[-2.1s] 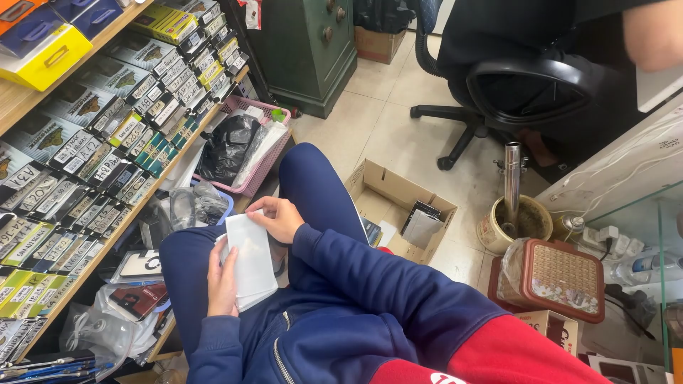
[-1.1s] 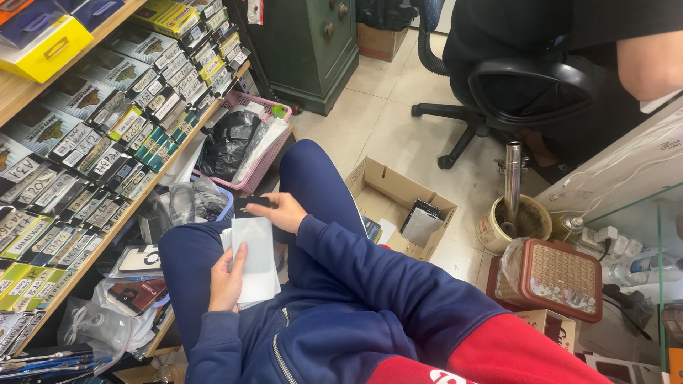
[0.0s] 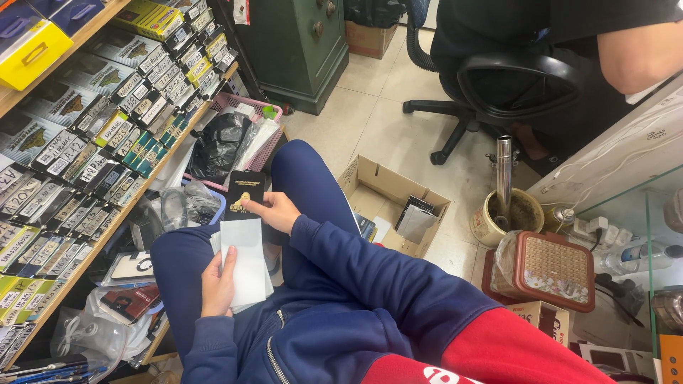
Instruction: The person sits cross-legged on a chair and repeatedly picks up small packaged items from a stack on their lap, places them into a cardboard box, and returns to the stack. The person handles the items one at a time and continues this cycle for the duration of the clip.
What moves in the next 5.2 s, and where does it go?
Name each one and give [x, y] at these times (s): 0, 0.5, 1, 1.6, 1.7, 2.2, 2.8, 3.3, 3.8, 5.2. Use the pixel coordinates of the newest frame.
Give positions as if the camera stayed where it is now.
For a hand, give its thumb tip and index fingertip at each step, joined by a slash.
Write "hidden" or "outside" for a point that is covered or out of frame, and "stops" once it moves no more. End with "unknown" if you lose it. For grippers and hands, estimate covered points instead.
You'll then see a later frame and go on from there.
black and gold screen protector: [245, 197] [255, 182] [240, 212] stops
right hand: [238, 202]/[243, 207] [258, 178]/[257, 191] [234, 210]/[241, 215] [228, 249]/[213, 244] [225, 238]/[209, 235] [230, 244]/[215, 242] [234, 243]/[221, 243] [230, 247]/[217, 243] [231, 243]/[214, 237] [233, 240]/[216, 233]

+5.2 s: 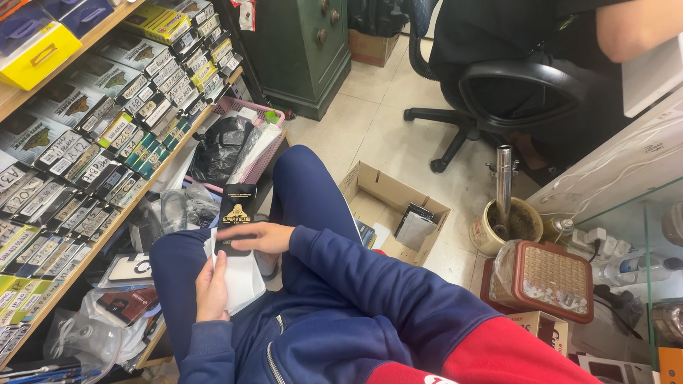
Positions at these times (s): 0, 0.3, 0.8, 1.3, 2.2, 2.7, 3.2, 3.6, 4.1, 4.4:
black and gold screen protector: [237, 217] [236, 220] [242, 225] [231, 220] [220, 219] [230, 222] [243, 222] [232, 220] [211, 221] [208, 219]
right hand: [233, 245]/[216, 238] [238, 226]/[225, 205] [249, 206]/[246, 181] [231, 222]/[224, 209] [237, 212]/[228, 206] [227, 253]/[212, 237] [236, 215]/[234, 185] [230, 248]/[215, 239] [229, 251]/[212, 243] [228, 247]/[219, 250]

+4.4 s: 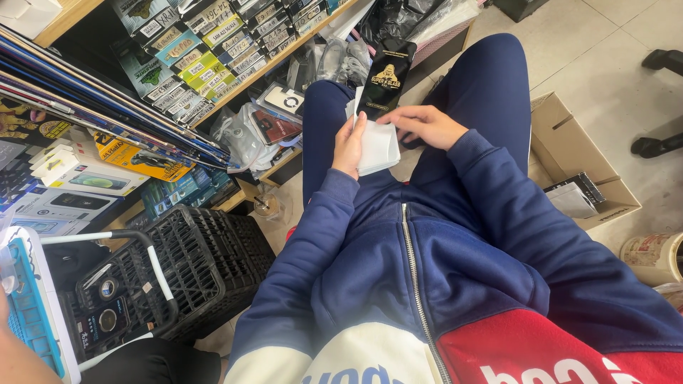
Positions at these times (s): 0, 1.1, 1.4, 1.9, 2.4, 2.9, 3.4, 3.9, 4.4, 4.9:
black and gold screen protector: [387, 78] [414, 96] [409, 90] [402, 89] [402, 89] [385, 79] [412, 94] [408, 89] [412, 91] [405, 104]
single white sleeve: [377, 143] [384, 150] [383, 150] [380, 146] [380, 147] [375, 144] [384, 150] [383, 149] [384, 150] [385, 159]
left hand: [368, 112]/[373, 113] [382, 121]/[391, 121] [381, 117]/[388, 120] [377, 114]/[382, 115] [373, 118]/[382, 117] [368, 111]/[373, 111] [386, 117]/[390, 118] [381, 115]/[388, 120] [387, 117]/[392, 120] [387, 116]/[389, 119]
right hand: [392, 117]/[379, 117] [416, 89]/[423, 55] [387, 130]/[375, 113] [402, 100]/[398, 80] [423, 83]/[421, 59] [386, 124]/[373, 122] [426, 82]/[440, 51] [392, 124]/[379, 107] [422, 83]/[426, 72] [411, 87]/[405, 92]

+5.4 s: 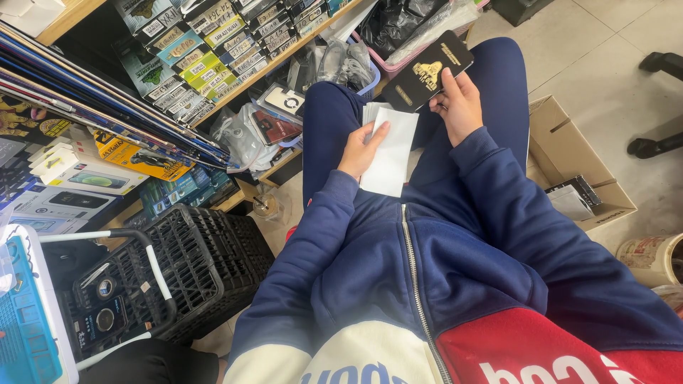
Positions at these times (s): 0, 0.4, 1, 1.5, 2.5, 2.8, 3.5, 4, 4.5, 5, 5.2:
stack of white sleeves: [380, 144] [381, 144] [379, 145] [381, 148] [398, 141] [398, 141] [388, 139] [386, 143] [389, 144] stops
black and gold screen protector: [428, 73] [415, 86] [388, 104] hidden hidden hidden hidden hidden hidden hidden hidden
single white sleeve: [390, 153] [390, 154] [387, 150] [404, 124] [550, 206] [550, 205] [559, 204] [568, 204] stops
left hand: [387, 125]/[392, 125] [388, 126]/[395, 125] [388, 119]/[390, 120] [371, 113]/[383, 118] [391, 115]/[409, 119] [390, 115]/[408, 120] [382, 122]/[394, 110] [384, 128]/[387, 112] [396, 121]/[388, 120] [399, 128]/[398, 127] [402, 129]/[401, 128]
right hand: [446, 70]/[435, 69] [425, 84]/[423, 71] [405, 103]/[402, 102] [425, 88]/[428, 79] [562, 210]/[563, 208] [564, 212]/[562, 211] [553, 88]/[553, 78] [407, 101]/[409, 89] [411, 90]/[406, 97] [406, 97]/[407, 105] [409, 96]/[410, 104]

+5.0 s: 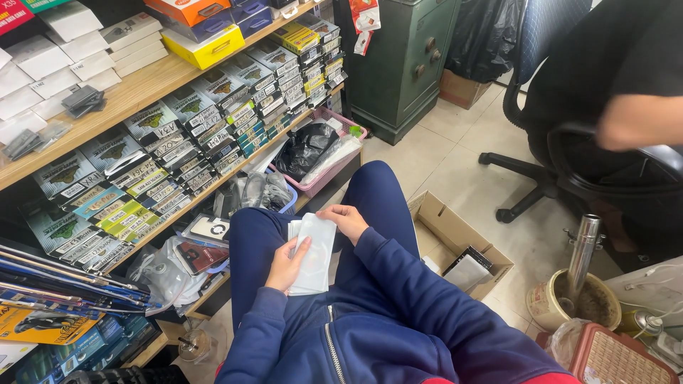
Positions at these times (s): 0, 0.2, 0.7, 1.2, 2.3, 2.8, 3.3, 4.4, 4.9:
stack of white sleeves: [311, 254] [311, 254] [310, 253] [308, 254] [304, 257] [304, 258] [302, 258] stops
black and red screen protector: hidden hidden [323, 205] [324, 197] [312, 212] [315, 214] [314, 211] [302, 208] [305, 210]
left hand: [314, 239]/[315, 237] [316, 239]/[317, 239] [310, 238]/[312, 236] [307, 238]/[310, 237] [304, 232]/[306, 232] [304, 233]/[309, 237] [301, 233]/[307, 240] [291, 231]/[298, 232] [293, 231]/[300, 233]
right hand: [316, 213]/[318, 219] [318, 212]/[320, 218] [316, 205]/[318, 210] [325, 197]/[325, 206] [305, 219]/[299, 203] [324, 202]/[326, 180] [306, 230]/[297, 215] [297, 242]/[287, 231] [316, 209]/[313, 190]

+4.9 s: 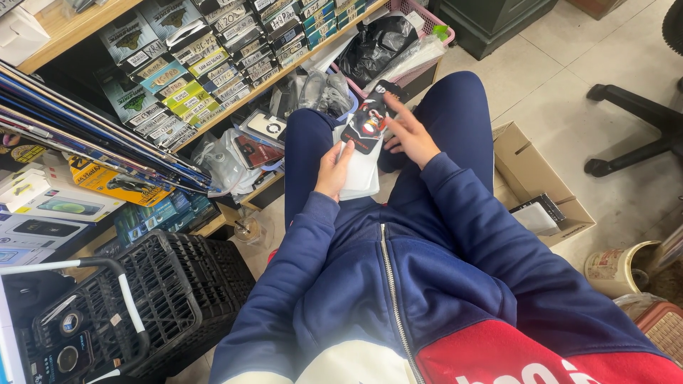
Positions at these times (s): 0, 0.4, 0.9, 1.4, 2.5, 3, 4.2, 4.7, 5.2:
right hand: [386, 118]/[386, 95] [366, 150]/[355, 149] [391, 115]/[400, 88] [382, 121]/[381, 99] [386, 122]/[396, 90] [378, 123]/[377, 104] [386, 119]/[386, 96] [366, 147]/[355, 149] [401, 107]/[409, 84]

